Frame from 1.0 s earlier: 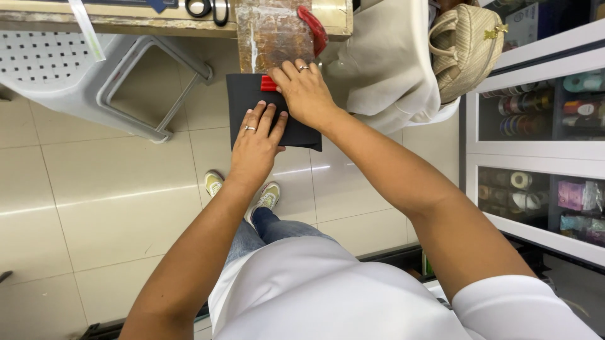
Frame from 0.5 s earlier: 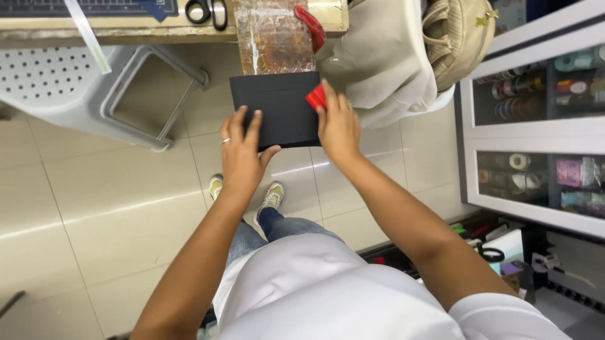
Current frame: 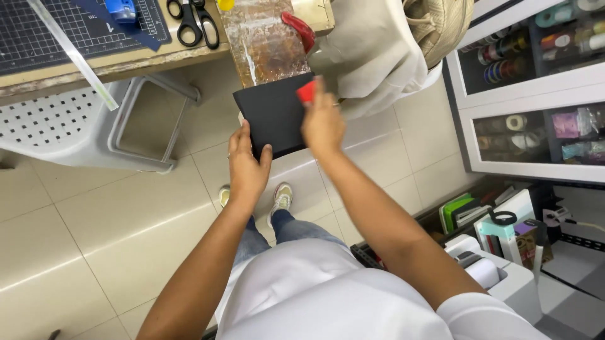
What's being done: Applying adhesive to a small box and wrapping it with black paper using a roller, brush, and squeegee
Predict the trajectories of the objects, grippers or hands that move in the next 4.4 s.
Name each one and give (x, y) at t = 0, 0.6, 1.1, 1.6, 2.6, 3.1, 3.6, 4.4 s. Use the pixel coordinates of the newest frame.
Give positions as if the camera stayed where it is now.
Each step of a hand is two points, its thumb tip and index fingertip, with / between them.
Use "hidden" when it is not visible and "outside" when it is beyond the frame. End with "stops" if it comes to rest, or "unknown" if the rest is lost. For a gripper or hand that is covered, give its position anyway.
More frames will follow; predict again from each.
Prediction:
red plastic squeegee: (307, 93) (263, 98) (256, 123) (249, 107) (263, 146) (279, 136) (320, 98) (325, 131)
left hand: (268, 147)/(247, 120) (250, 145)/(246, 121) (251, 146)/(253, 123) (250, 147)/(252, 124) (254, 134)/(253, 119) (256, 130)/(254, 119) (250, 131)/(253, 121) (303, 148)/(305, 126)
right hand: (303, 104)/(313, 77) (270, 109)/(276, 81) (271, 124)/(256, 115) (263, 110)/(248, 102) (267, 154)/(268, 132) (283, 146)/(290, 129) (312, 110)/(323, 97) (320, 129)/(324, 116)

